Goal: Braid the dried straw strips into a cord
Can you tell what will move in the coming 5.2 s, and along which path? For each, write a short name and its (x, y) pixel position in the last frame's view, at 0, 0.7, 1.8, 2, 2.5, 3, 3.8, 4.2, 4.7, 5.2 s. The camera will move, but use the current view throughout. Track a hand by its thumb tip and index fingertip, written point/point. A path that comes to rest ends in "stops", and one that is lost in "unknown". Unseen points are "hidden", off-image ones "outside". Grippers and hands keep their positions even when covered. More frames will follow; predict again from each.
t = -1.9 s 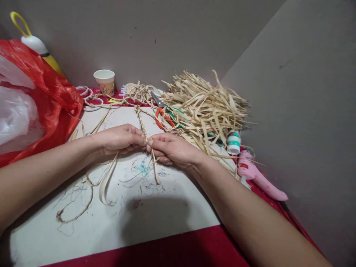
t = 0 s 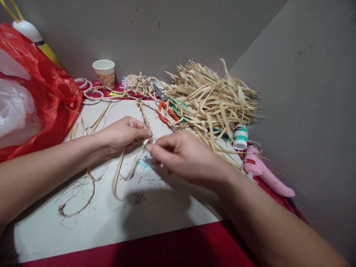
curled wide straw strip: (226, 69) (226, 69) (225, 69) (241, 55) (246, 52) hidden hidden hidden hidden hidden
long dried straw strip: hidden hidden hidden hidden hidden hidden (231, 123) (191, 125) (180, 146) (178, 150)
right hand: (149, 148)/(160, 165) (189, 83)/(186, 93) (229, 80)/(231, 80) (238, 63)/(240, 65) (249, 74)/(247, 77) (254, 82)/(250, 86) (221, 91)/(221, 94) (221, 93)/(220, 94) (263, 64)/(238, 91) (185, 146)/(175, 147)

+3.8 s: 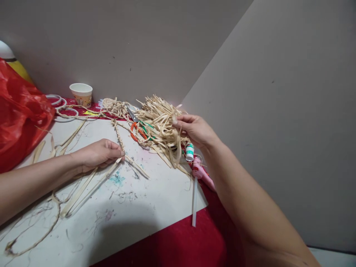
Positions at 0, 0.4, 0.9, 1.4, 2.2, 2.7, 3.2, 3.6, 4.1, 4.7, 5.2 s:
long dried straw strip: (176, 145) (154, 145) (147, 161) (146, 165) (148, 169) (148, 176) (142, 184) (146, 183) (146, 187) (146, 187) (143, 184)
right hand: (171, 123)/(172, 125) (172, 124)/(172, 124) (188, 112)/(180, 124) (152, 162)/(145, 162) (151, 166)/(153, 167) (136, 158)/(140, 157) (128, 163)/(133, 163) (123, 165)/(129, 162) (125, 160)/(129, 167) (126, 160)/(133, 167) (127, 159)/(134, 166)

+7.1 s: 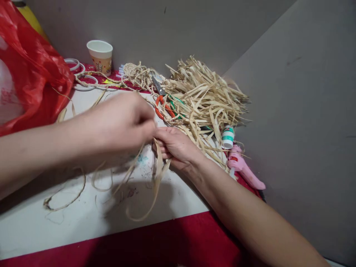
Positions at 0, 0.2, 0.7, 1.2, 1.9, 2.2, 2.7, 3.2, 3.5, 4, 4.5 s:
long dried straw strip: (164, 171) (165, 170) (169, 169) (170, 168) (174, 170) (176, 170) (176, 171) (175, 185) (176, 189) (165, 144) (161, 153)
right hand: (149, 135)/(151, 141) (150, 132)/(151, 139) (151, 132)/(153, 140) (152, 135)/(152, 143) (155, 133)/(163, 145) (157, 136)/(160, 143) (155, 135)/(160, 142) (150, 146)/(151, 154) (151, 143)/(151, 153) (165, 125)/(161, 131) (186, 111)/(185, 91)

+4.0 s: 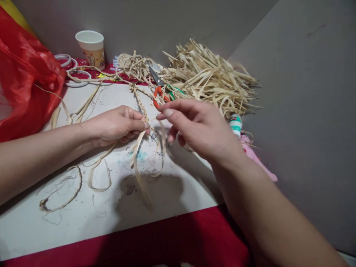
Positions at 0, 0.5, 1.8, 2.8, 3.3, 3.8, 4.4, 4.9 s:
long dried straw strip: (163, 139) (159, 148) hidden hidden hidden hidden hidden hidden
left hand: (153, 128)/(148, 135) (153, 128)/(147, 136) (150, 131)/(147, 137) (145, 134)/(139, 142) (134, 146)/(136, 147) (156, 167)/(145, 173) (146, 129)/(144, 134) (148, 126)/(140, 135)
right hand: (160, 117)/(157, 124) (183, 100)/(181, 76) (143, 123)/(151, 136) (148, 130)/(156, 136) (144, 130)/(157, 136) (146, 129)/(149, 134) (144, 126)/(148, 133) (146, 129)/(144, 138)

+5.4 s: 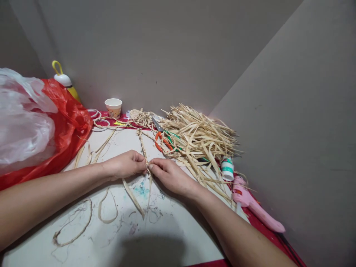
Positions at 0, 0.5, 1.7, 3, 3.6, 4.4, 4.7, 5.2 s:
short dried straw strip: hidden hidden hidden hidden hidden (229, 114) (238, 119) hidden
right hand: (151, 167)/(152, 176) (149, 177)/(148, 185) (150, 170)/(150, 173) (213, 147)/(213, 150) (236, 147)/(224, 135) (227, 122)/(226, 123) (237, 119)/(248, 112) (211, 143)/(208, 138)

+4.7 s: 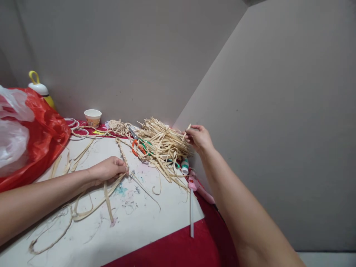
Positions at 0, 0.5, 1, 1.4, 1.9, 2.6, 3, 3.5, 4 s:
narrow dried straw strip: hidden hidden hidden (164, 158) (149, 196) (147, 204) (142, 199) (147, 204) (147, 206)
right hand: (186, 131)/(192, 127) (173, 148)/(171, 145) (158, 144)/(158, 145) (158, 137)/(158, 138) (134, 173)/(137, 177) (133, 175)/(135, 177) (133, 173)/(135, 174) (136, 180)/(137, 183) (135, 177)/(135, 181)

